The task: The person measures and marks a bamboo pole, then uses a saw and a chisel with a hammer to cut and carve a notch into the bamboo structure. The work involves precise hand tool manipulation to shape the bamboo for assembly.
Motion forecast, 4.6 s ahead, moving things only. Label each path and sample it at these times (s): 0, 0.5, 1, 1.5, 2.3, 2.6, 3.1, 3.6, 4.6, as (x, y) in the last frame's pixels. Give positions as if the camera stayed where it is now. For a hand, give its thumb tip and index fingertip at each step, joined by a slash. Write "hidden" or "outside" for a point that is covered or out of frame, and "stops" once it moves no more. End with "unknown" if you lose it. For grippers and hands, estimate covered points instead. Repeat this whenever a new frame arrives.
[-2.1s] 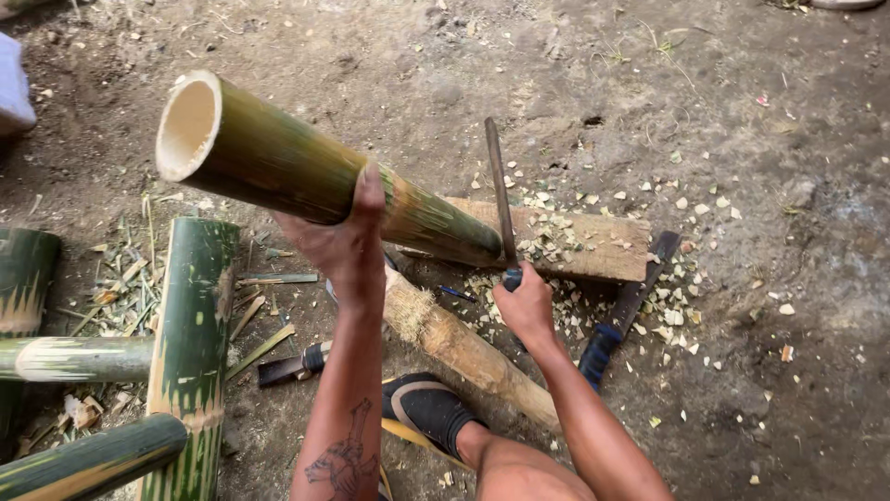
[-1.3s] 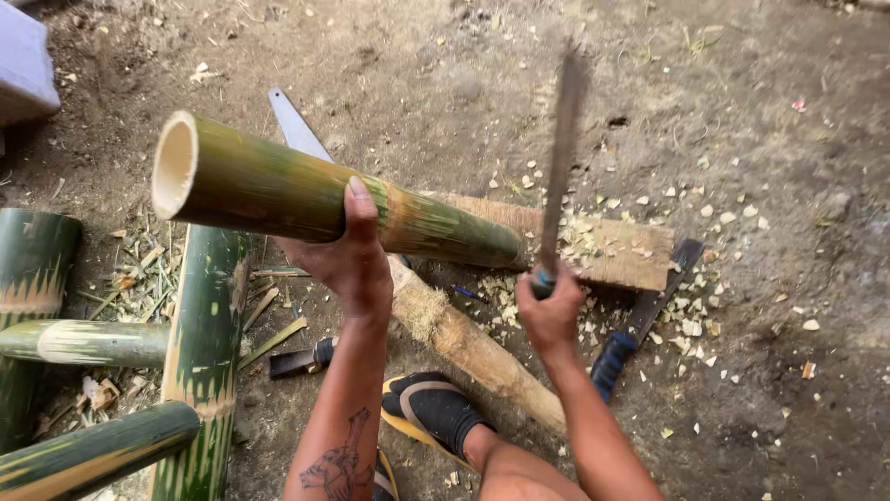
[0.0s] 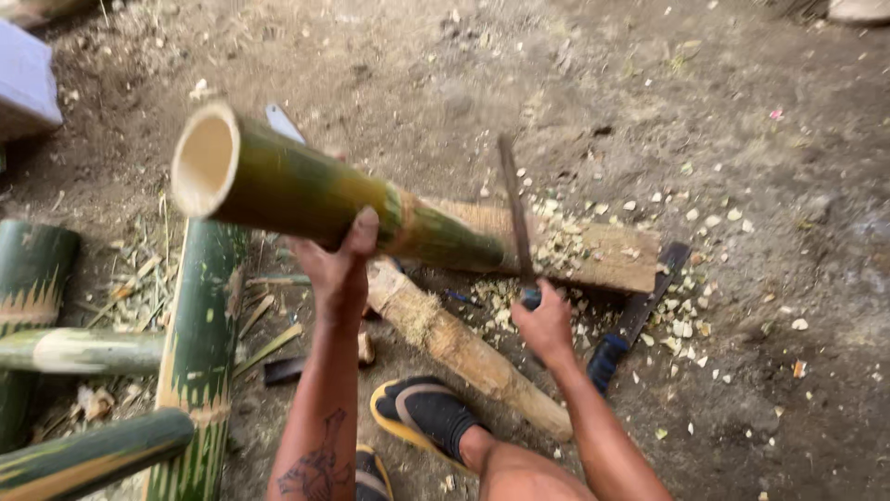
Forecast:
short green bamboo tube: (341, 203) (347, 212) (331, 222) (334, 221) (346, 213) (340, 210) (343, 189) (332, 215) (338, 214)
machete with teal-banded handle: (519, 225) (508, 219) (516, 224) (525, 221) (572, 183) (522, 229) (516, 241) (547, 199) (522, 218)
left hand: (365, 214)/(309, 164) (374, 206)/(324, 180) (350, 211)/(309, 190) (352, 212)/(318, 185) (366, 225)/(340, 168) (354, 221)/(328, 166) (351, 213)/(322, 177) (358, 212)/(303, 208) (371, 203)/(294, 204)
right hand: (519, 301)/(531, 292) (504, 291)/(514, 279) (511, 298)/(523, 292) (516, 302)/(527, 296) (525, 288)/(535, 292) (512, 300)/(525, 291) (499, 306)/(506, 304) (510, 292)/(518, 290) (497, 289)/(513, 284)

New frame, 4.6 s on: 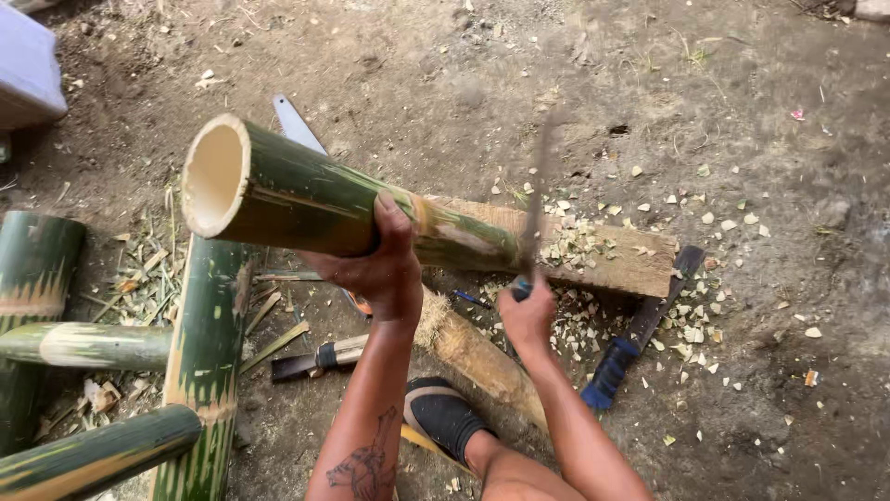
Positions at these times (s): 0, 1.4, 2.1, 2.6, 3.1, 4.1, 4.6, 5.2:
short green bamboo tube: (350, 212) (347, 238) (348, 232) (363, 221) (367, 222) (370, 213) (360, 198) (374, 197)
machete with teal-banded handle: (534, 216) (572, 180) (518, 233) (523, 239) (590, 180) (585, 190) (525, 246) (527, 239)
left hand: (385, 201)/(306, 201) (365, 245)/(326, 207) (364, 226)/(310, 207) (393, 225)/(333, 196) (367, 245)/(320, 178) (378, 221)/(319, 167) (365, 210)/(300, 171) (417, 196)/(327, 184)
right hand: (507, 288)/(523, 283) (527, 289)/(537, 283) (513, 297)/(525, 293) (507, 306)/(515, 303) (541, 293)/(550, 294) (532, 292)/(540, 297) (511, 312)/(518, 310) (514, 300)/(523, 289)

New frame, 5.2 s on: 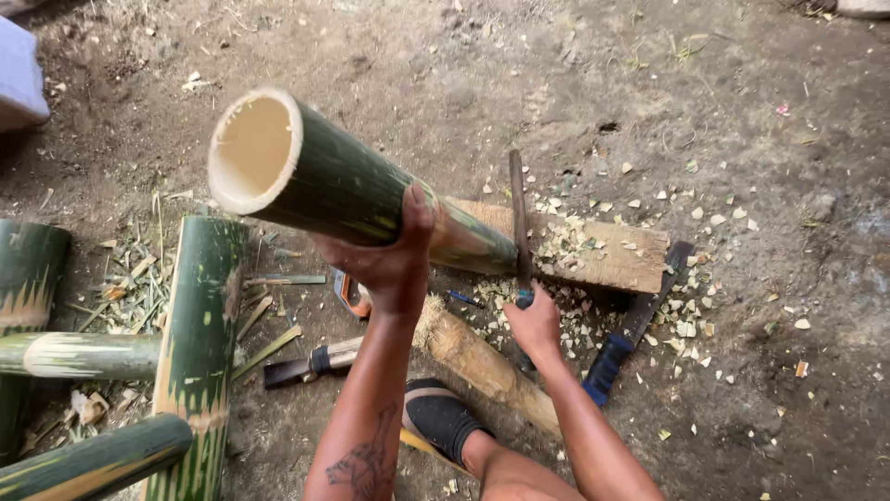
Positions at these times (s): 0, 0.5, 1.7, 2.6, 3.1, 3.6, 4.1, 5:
short green bamboo tube: (364, 195) (355, 200) (359, 222) (362, 223) (360, 217) (346, 235) (356, 234) (355, 246)
machete with teal-banded handle: (520, 237) (518, 233) (524, 242) (526, 237) (529, 236) (565, 202) (556, 200) (518, 218)
left hand: (409, 193)/(316, 182) (391, 194)/(311, 178) (383, 223)/(323, 181) (387, 217)/(327, 196) (377, 211)/(324, 210) (364, 239)/(305, 197) (386, 237)/(304, 198) (371, 265)/(340, 199)
right hand: (508, 298)/(517, 287) (509, 296)/(525, 284) (518, 308)/(527, 302) (510, 295)/(520, 282) (506, 298)/(514, 296) (530, 300)/(537, 299) (527, 300)/(532, 302) (515, 304)/(523, 298)

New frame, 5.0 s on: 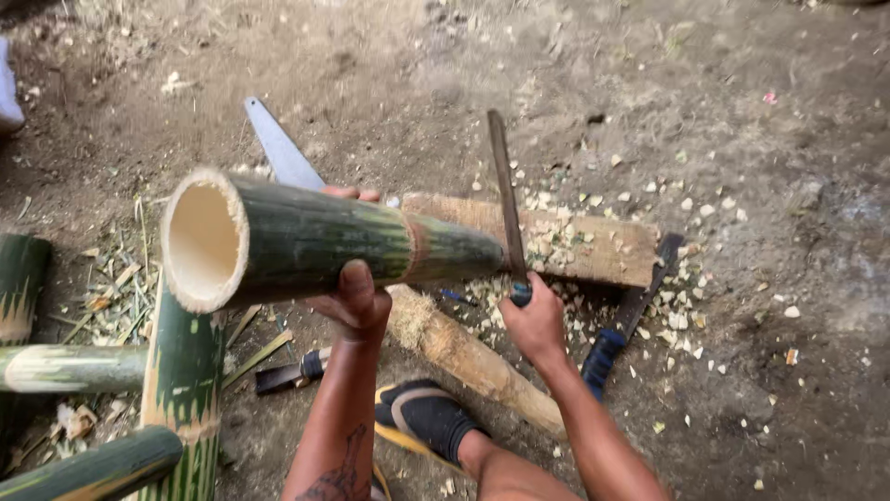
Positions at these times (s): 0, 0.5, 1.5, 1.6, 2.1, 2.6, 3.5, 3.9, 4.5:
short green bamboo tube: (338, 246) (330, 255) (321, 230) (323, 229) (325, 219) (353, 205) (323, 200) (330, 196) (321, 174)
machete with teal-banded handle: (508, 212) (518, 205) (523, 190) (548, 166) (547, 177) (565, 175) (530, 201) (508, 226) (522, 233)
left hand: (355, 265)/(321, 198) (329, 280)/(295, 203) (314, 228)/(294, 197) (324, 219)/(294, 192) (343, 208)/(298, 202) (384, 199)/(325, 190) (336, 180)/(264, 188) (341, 173)/(252, 190) (434, 203)/(391, 193)
right hand: (507, 299)/(515, 292) (513, 296)/(525, 290) (521, 291)/(531, 288) (524, 284)/(534, 281) (518, 289)/(528, 286) (521, 289)/(530, 292) (517, 292)/(529, 290) (502, 294)/(517, 286) (510, 310)/(534, 291)

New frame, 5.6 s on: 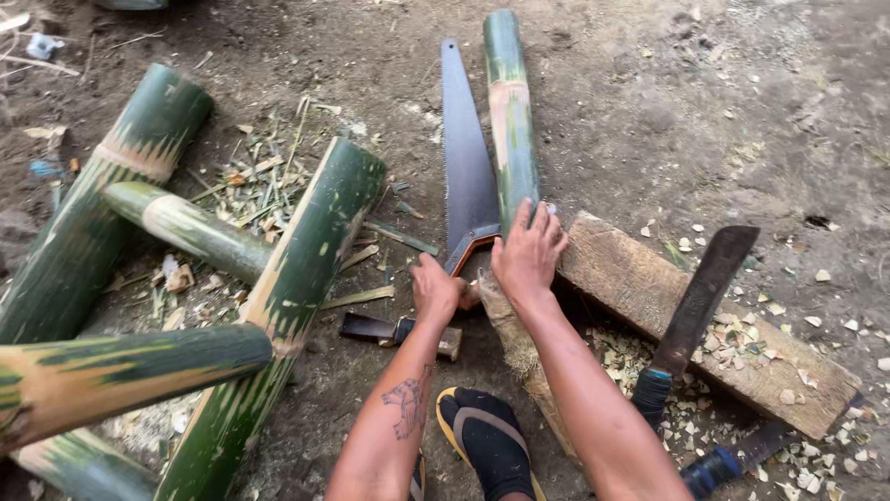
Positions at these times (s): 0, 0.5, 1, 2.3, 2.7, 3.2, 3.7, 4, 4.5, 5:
hand saw with orange and grey handle: (469, 170) (405, 217) outside outside outside outside outside outside outside outside
left hand: (462, 281)/(430, 262) (411, 240)/(394, 239) outside outside/(156, 493) (233, 463)/(181, 460) (196, 452)/(193, 453) (196, 454)/(190, 452) (202, 449)/(202, 460) (201, 454)/(189, 461) (200, 453)/(193, 461)
right hand: (496, 238)/(531, 198) (446, 254)/(453, 240) outside outside outside outside outside/(269, 500) outside outside outside

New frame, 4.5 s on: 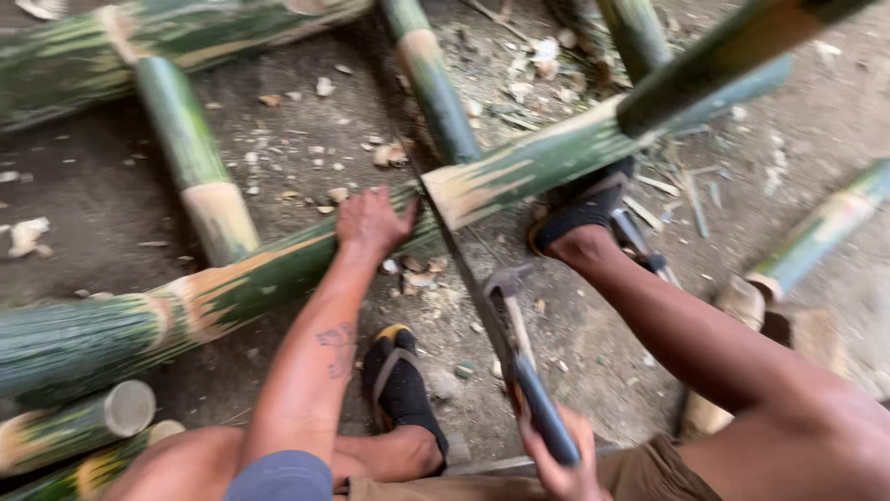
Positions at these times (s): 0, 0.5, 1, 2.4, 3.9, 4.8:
hand saw with orange and grey handle: (487, 313) (487, 321) (486, 319) (426, 203) (418, 184) (469, 292)
left hand: (416, 200)/(379, 191) (416, 197)/(381, 193) (414, 202)/(377, 202) (391, 188)/(374, 201) (390, 190)/(375, 216) (384, 193)/(377, 218)
right hand: (512, 399)/(509, 362) (526, 429)/(523, 392) (521, 431)/(523, 394) (464, 318)/(474, 318) (444, 270)/(452, 270) (496, 386)/(492, 360)

